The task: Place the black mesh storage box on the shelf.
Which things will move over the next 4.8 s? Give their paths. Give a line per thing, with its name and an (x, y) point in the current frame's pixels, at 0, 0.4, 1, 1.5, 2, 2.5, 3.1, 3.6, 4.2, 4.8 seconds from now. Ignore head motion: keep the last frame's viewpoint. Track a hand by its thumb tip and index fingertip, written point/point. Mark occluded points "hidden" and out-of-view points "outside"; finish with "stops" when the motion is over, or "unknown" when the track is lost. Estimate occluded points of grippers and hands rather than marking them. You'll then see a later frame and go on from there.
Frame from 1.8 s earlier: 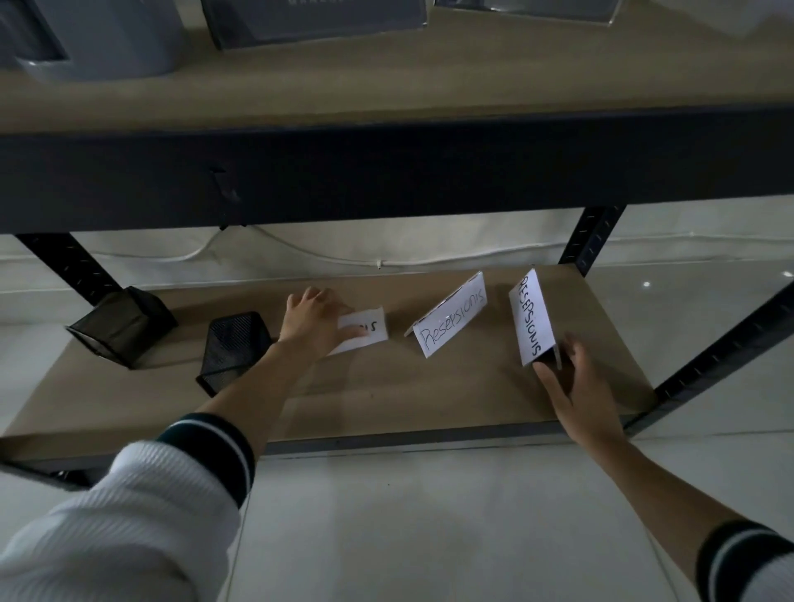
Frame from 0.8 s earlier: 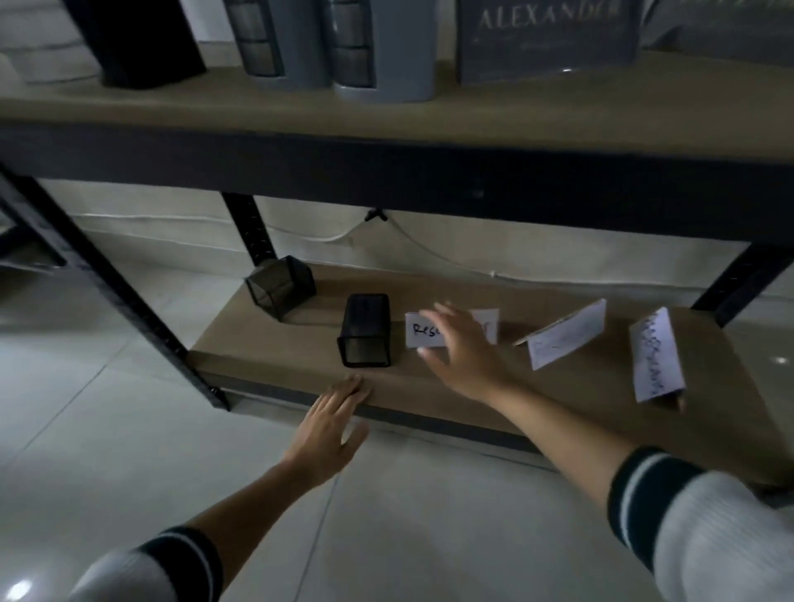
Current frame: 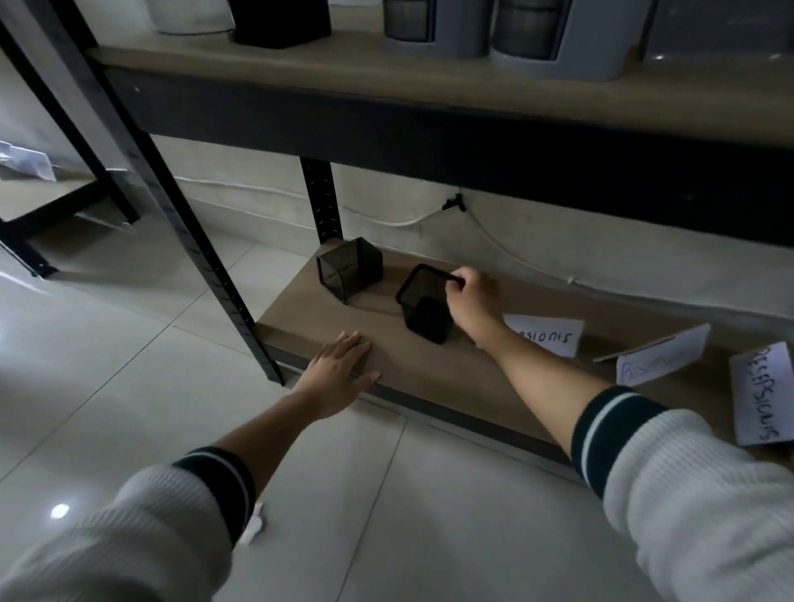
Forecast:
black mesh pen holder: (350, 268) (350, 268) (346, 267) (324, 277) (326, 281) (340, 282) (344, 280) (343, 282) (354, 264) (363, 254)
black mesh pen holder: (428, 302) (429, 301) (427, 300) (427, 300) (425, 298) (430, 296) (418, 301) (413, 289) (405, 278) (406, 265)
left hand: (380, 372)/(368, 338) (355, 322)/(320, 286) (352, 288)/(307, 258) (332, 292)/(298, 255) (342, 297)/(314, 258) (342, 288)/(321, 251) (391, 326)/(366, 271) (341, 299)/(324, 263) (365, 288)/(319, 246) (371, 277)/(342, 241)
right hand: (454, 278)/(447, 278) (446, 298)/(467, 288) (410, 378)/(435, 329) (416, 364)/(443, 311) (433, 305)/(440, 309) (445, 312)/(447, 319) (427, 315)/(434, 326) (415, 303)/(419, 290) (390, 300)/(431, 269) (392, 285)/(433, 263)

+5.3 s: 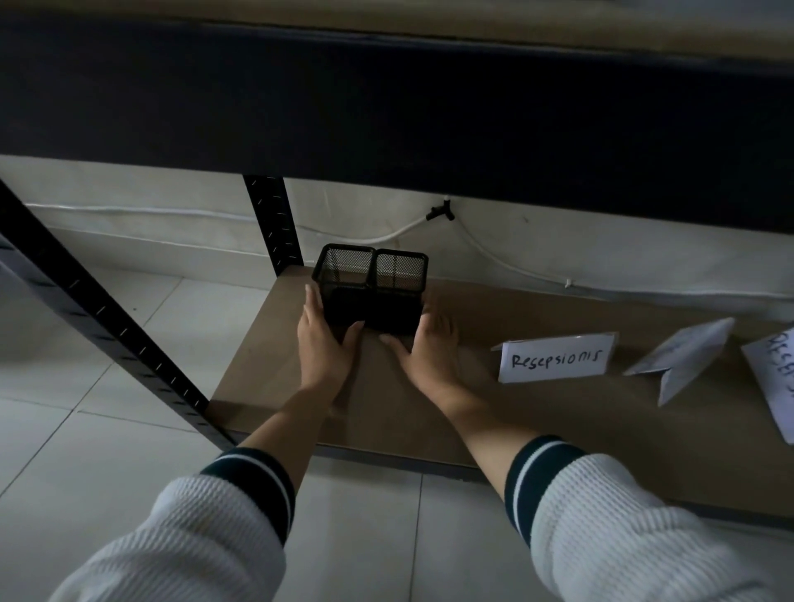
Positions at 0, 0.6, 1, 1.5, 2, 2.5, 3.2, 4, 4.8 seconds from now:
folded paper sign, bold Resepsionis: (556, 357) (556, 358) (546, 355) (509, 332) (487, 315) (483, 308) stops
folded paper sign, faint Resepsionis: (690, 357) (690, 357) (689, 361) (673, 357) (620, 340) (597, 322) (595, 318) (606, 322) (606, 322)
folded paper sign, uppercase RESEPSIONIS: (774, 376) (774, 376) (774, 376) (774, 376) (774, 376) (774, 376) (774, 376) (774, 381) (709, 337)
left hand: (358, 320)/(310, 284) (479, 386)/(476, 348) (606, 417)/(610, 342) (560, 371)/(557, 307) (525, 355)/(528, 291) (517, 346)/(519, 284) (519, 346)/(521, 281) (636, 370)/(598, 284) (625, 361)/(609, 289)
right hand: (384, 334)/(429, 297) (531, 340)/(500, 283) (713, 399)/(703, 351) (658, 369)/(682, 344) (598, 334)/(618, 326) (577, 313)/(592, 307) (569, 307)/(586, 293) outside (701, 338)/(713, 324)

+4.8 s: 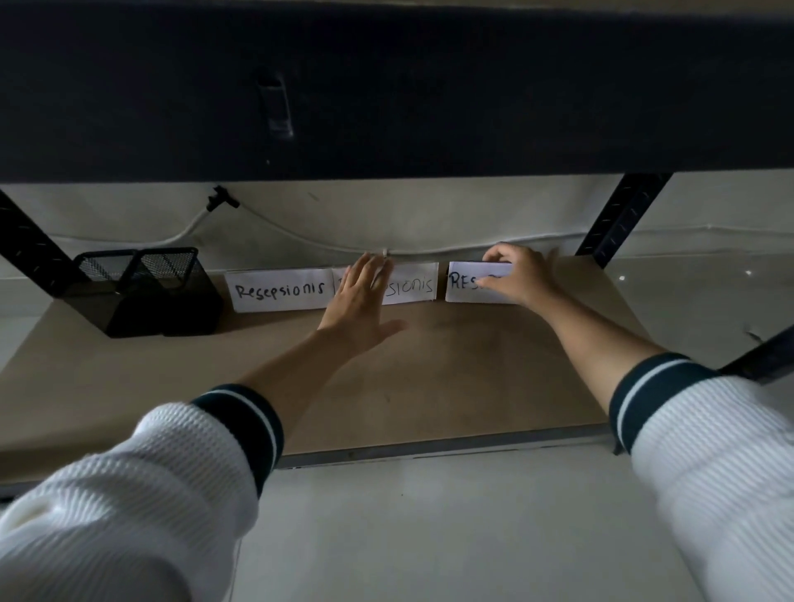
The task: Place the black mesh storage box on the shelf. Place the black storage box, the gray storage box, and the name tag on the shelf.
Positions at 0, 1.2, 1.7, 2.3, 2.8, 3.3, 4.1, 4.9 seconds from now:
folded paper sign, uppercase RESEPSIONIS: (496, 282) (484, 277) (481, 279) (448, 283) stops
left hand: (409, 320)/(388, 253) (403, 317)/(385, 252) (365, 335)/(345, 266) (56, 343)/(66, 277) unknown
right hand: (478, 284)/(485, 270) (447, 280)/(461, 254) (423, 285)/(425, 265) (76, 354)/(41, 258) unknown

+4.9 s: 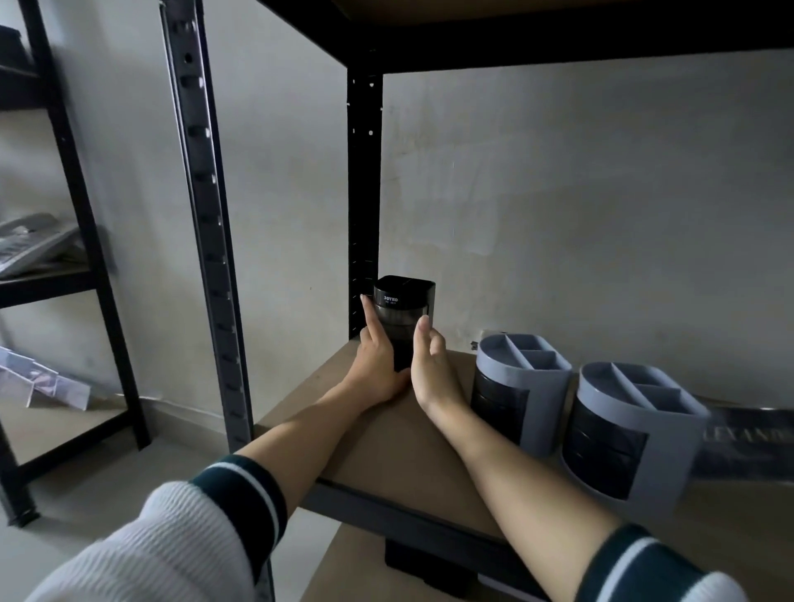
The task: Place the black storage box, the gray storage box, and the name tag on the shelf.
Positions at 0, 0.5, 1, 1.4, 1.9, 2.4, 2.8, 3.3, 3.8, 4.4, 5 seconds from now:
gray desk organizer: (520, 391) (520, 391) (520, 391) (517, 390) (485, 375) (484, 357) (482, 347) stops
gray desk organizer: (630, 434) (630, 434) (630, 434) (623, 430) (570, 401) (554, 369) (549, 352) stops
left hand: (419, 367)/(359, 299) (419, 368)/(355, 302) (488, 393)/(455, 290) (536, 435)/(532, 353) (514, 413)/(510, 324) (508, 404)/(489, 322) (517, 386)/(499, 306) (512, 389)/(494, 306) (510, 392)/(489, 300) (499, 385)/(469, 299) (506, 389)/(495, 310)
right hand: (423, 318)/(423, 324) (416, 324)/(425, 324) (545, 369)/(558, 327) (568, 455)/(623, 408) (548, 422)/(583, 392) (518, 403)/(561, 342) (519, 380)/(556, 340) (510, 381)/(570, 306) (510, 383)/(580, 304) (511, 392)/(601, 314) (548, 409)/(608, 332)

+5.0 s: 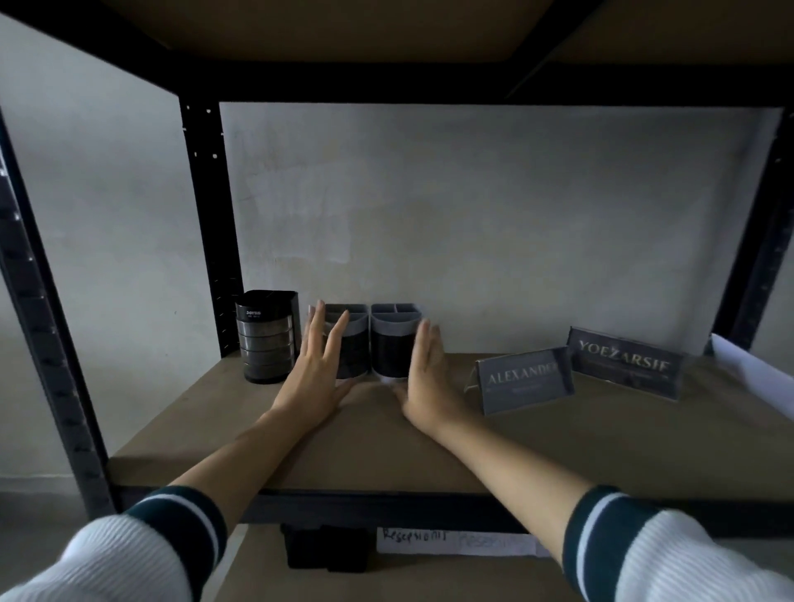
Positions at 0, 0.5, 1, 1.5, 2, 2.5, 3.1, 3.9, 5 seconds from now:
ALEXANDER acrylic name tag: (525, 380) (525, 380) (504, 368) (484, 353) stops
YOEZARSIF acrylic name tag: (624, 362) (624, 362) (614, 357) (587, 354) (575, 356) stops
dark acrylic name tag with white back: (754, 375) (754, 375) (754, 375) (754, 375) (754, 375) (754, 375) (754, 375) (724, 384) (673, 356)
left hand: (362, 374)/(344, 309) (558, 394)/(561, 338) (544, 384)/(524, 327) (521, 368)/(505, 314) (514, 366)/(500, 312) (515, 366)/(501, 311) (524, 366)/(505, 306) (584, 372)/(564, 317) (605, 369)/(587, 318)
right hand: (397, 383)/(428, 314) (591, 353)/(604, 304) (573, 345)/(586, 325) (553, 343)/(556, 333) (542, 345)/(544, 331) (538, 344)/(540, 329) (561, 324)/(569, 314) (739, 379)/(706, 366) (646, 341)/(663, 335)

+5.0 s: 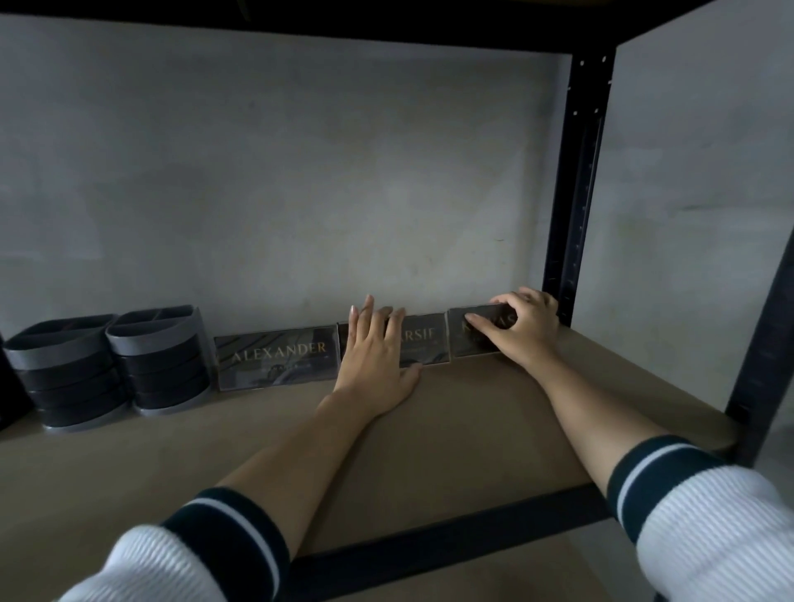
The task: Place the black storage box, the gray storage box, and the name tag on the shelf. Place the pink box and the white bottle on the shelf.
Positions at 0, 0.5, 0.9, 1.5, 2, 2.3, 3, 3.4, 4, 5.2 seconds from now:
left hand: (423, 356)/(402, 299) (423, 355)/(401, 297) (422, 355)/(401, 297) (421, 352)/(396, 289) (339, 321)/(340, 309) (335, 320)/(344, 312) (347, 351)/(327, 303) (93, 508)/(115, 477) outside unknown
right hand: (470, 317)/(490, 307) (468, 317)/(491, 313) (465, 317)/(488, 312) (467, 315)/(489, 298) (444, 318)/(449, 308) (439, 307)/(440, 309) (410, 318)/(416, 312) (104, 516)/(146, 436) outside/(39, 523) unknown

